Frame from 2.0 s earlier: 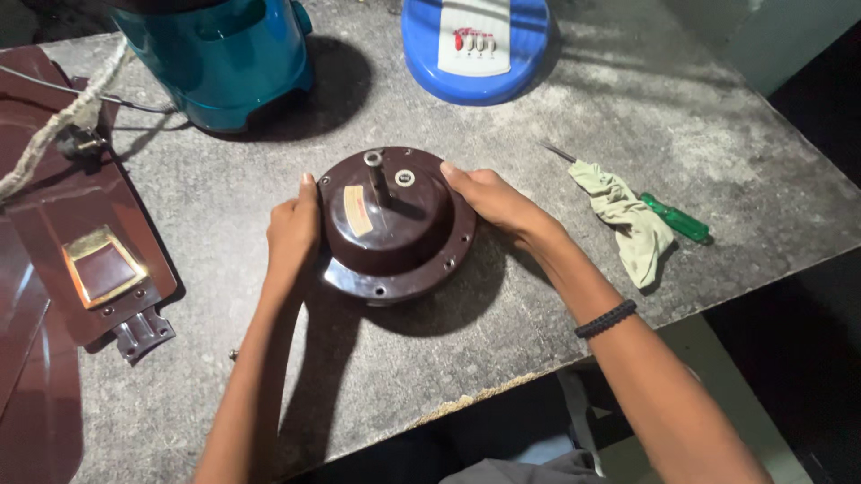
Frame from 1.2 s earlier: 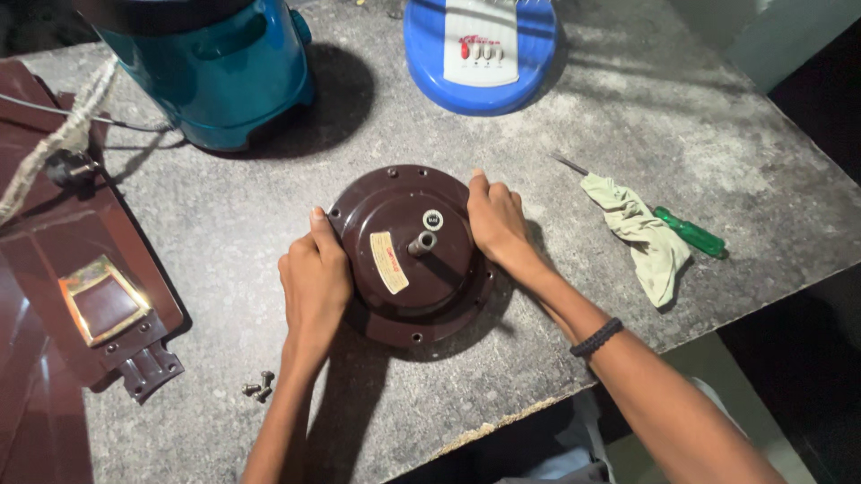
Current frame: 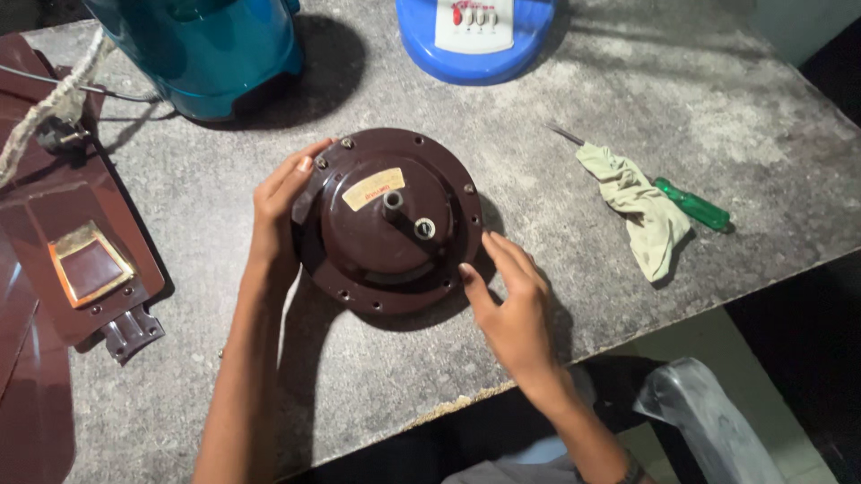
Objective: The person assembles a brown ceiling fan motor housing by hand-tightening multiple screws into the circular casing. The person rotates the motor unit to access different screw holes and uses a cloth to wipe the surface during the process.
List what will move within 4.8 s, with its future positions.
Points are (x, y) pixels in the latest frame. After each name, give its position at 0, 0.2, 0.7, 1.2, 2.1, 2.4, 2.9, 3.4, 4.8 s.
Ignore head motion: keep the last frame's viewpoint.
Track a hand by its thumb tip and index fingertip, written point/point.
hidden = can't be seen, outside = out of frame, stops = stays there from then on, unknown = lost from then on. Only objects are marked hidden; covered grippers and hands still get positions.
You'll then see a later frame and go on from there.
brown ceiling fan motor housing: (386, 221) (382, 220) (379, 222) (379, 222) (377, 195) (377, 198) (385, 193) (385, 196) (370, 206)
small metal screw: hidden hidden hidden hidden (505, 182) (484, 188) (471, 211) (471, 227) (464, 247)
left hand: (305, 163)/(330, 146) (281, 180)/(281, 155) (215, 370)/(202, 345) (270, 353)/(259, 337) (431, 220)/(323, 153) (433, 231)/(366, 141) (430, 243)/(383, 147) (426, 259)/(387, 158) (417, 286)/(385, 214)
right hand: (465, 269)/(487, 234) (463, 273)/(489, 225) (492, 270)/(502, 228) (523, 273)/(524, 238) (512, 195)/(506, 177) (490, 197)/(482, 174) (484, 216)/(468, 203) (499, 234)/(470, 217) (469, 260)/(461, 243)

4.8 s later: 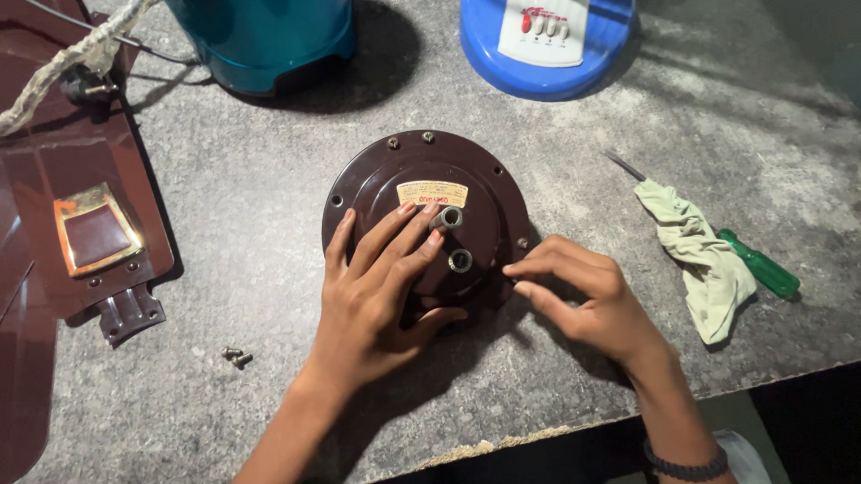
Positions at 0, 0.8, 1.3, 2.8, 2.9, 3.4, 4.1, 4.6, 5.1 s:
small metal screw: (514, 280) (512, 272) (512, 269) (507, 269) (507, 268) (505, 273) (506, 266) (507, 267) (506, 258)
right hand: (517, 295)/(512, 276) (521, 287)/(516, 265) (519, 285)/(526, 254) (521, 284)/(521, 265) (519, 282)/(524, 265) (534, 282)/(518, 265) (526, 277)/(526, 258) (530, 277)/(535, 265) (542, 300)/(545, 299)

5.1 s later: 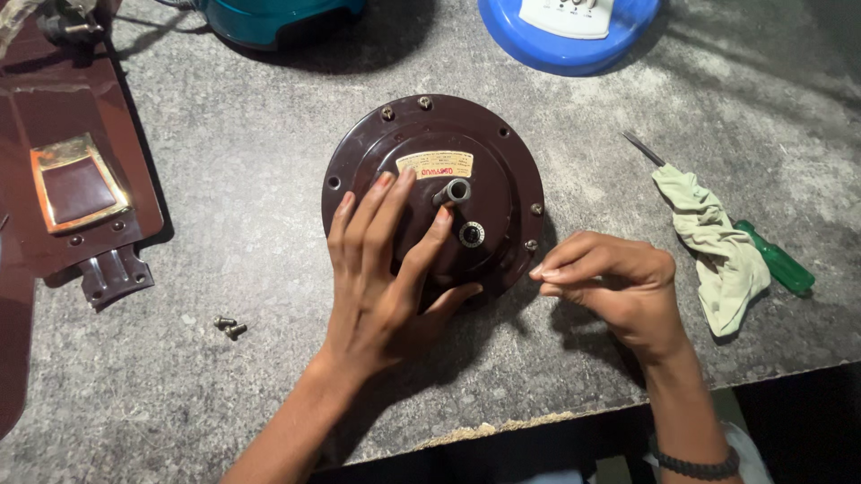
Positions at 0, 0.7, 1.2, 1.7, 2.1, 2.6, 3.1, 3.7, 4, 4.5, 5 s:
left hand: (479, 292)/(453, 221) (520, 297)/(537, 286) (521, 298)/(537, 295) (538, 303)/(537, 306) (518, 321)/(532, 328) (464, 261)/(500, 272) (405, 234)/(426, 243) (436, 247)/(428, 184) (443, 252)/(436, 190) stops
right hand: (553, 286)/(557, 285) (546, 288)/(547, 282) (540, 292)/(545, 292) (535, 300)/(541, 298) (566, 280)/(598, 287) (567, 258)/(558, 228) (550, 244)/(548, 211) (540, 251)/(548, 236) (557, 252)/(554, 231) (588, 242)/(580, 259) (537, 253)/(529, 228)

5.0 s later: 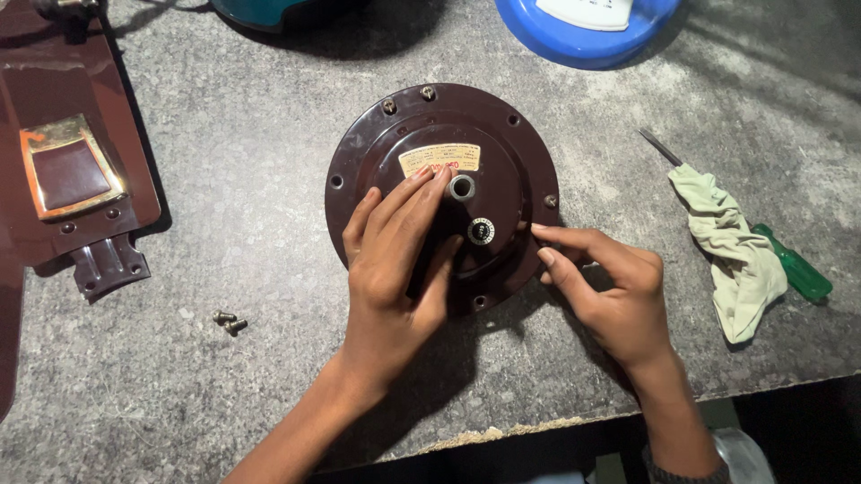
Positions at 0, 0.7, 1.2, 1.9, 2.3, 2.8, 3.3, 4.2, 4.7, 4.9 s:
left hand: (449, 250)/(445, 182) (449, 245)/(434, 179) (448, 246)/(444, 185) (452, 244)/(438, 184) (451, 244)/(441, 181) (448, 243)/(438, 178) (447, 241)/(436, 177) (453, 241)/(440, 178) (464, 241)/(456, 177) (465, 243)/(462, 184)
right hand: (544, 255)/(536, 228) (560, 247)/(558, 217) (601, 230)/(599, 267) (573, 240)/(573, 234) (558, 244)/(556, 223) (572, 238)/(574, 244) (565, 230)/(566, 234) (548, 237)/(551, 223) (541, 232)/(547, 245) (539, 226)/(544, 240)

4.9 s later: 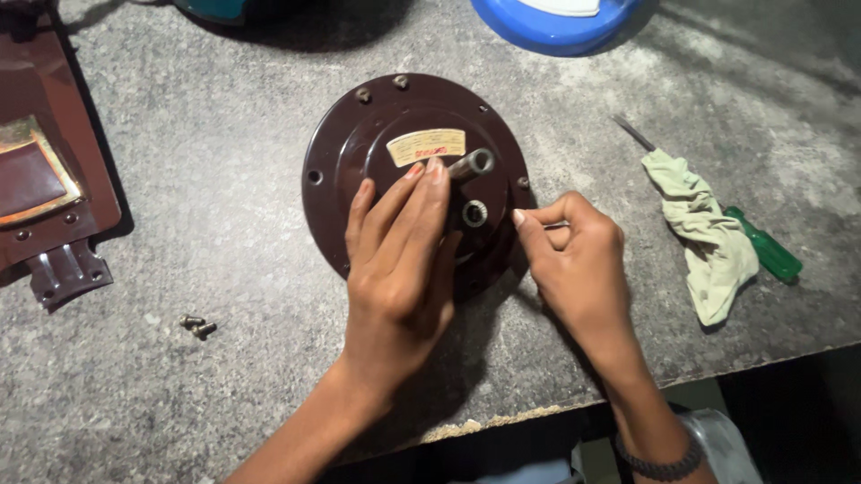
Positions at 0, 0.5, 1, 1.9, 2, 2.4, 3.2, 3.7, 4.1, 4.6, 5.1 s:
brown ceiling fan motor housing: (418, 186) (412, 201) (406, 195) (416, 186) (416, 186) (416, 186) (416, 186) (408, 184) (397, 183) stops
small metal screw: hidden hidden hidden (187, 327) (190, 317) (432, 398) (553, 244) (564, 251) (574, 257) (587, 266) (559, 258)
left hand: (444, 233)/(438, 172) (471, 279)/(466, 196) (195, 275)/(177, 244) (178, 343)/(167, 321) (197, 336)/(178, 314) (422, 398)/(408, 308) (326, 282)/(307, 249) (385, 259)/(426, 283) (382, 262)/(418, 279) (381, 263)/(410, 289) (395, 274)/(422, 300)
right hand: (520, 214)/(525, 229) (516, 166)/(525, 169) (492, 136)/(492, 133) (624, 179)/(615, 173) (614, 238)/(598, 238) (444, 409)/(422, 369) (555, 259)/(535, 236) (490, 233)/(486, 286) (478, 230)/(463, 276) (571, 264)/(553, 223) (551, 249)/(538, 239)

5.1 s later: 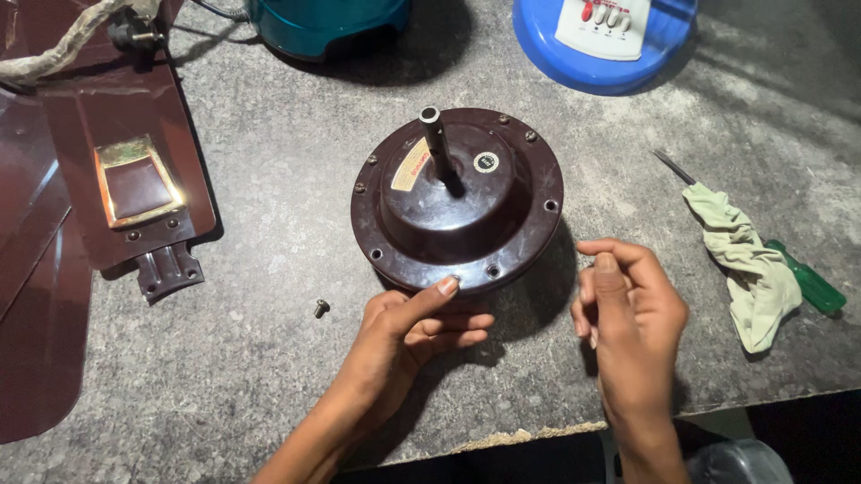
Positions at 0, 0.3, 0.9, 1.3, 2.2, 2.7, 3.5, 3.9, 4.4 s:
brown ceiling fan motor housing: (456, 202) (457, 201) (475, 212) (479, 210) (477, 212) stops
small metal screw: (599, 275) (584, 271) (566, 291) (551, 307) (507, 311) stops
left hand: (449, 283)/(470, 309) (451, 282)/(472, 312) (455, 287)/(472, 309) (470, 304)/(477, 307) (476, 312)/(470, 310) stops
right hand: (593, 264)/(580, 255) (592, 276)/(572, 259) (586, 296)/(564, 294) (560, 302)/(558, 278) (517, 319)/(508, 300) (511, 315)/(513, 297) (517, 313)/(516, 291) (515, 312)/(519, 294) (540, 316)/(513, 296)

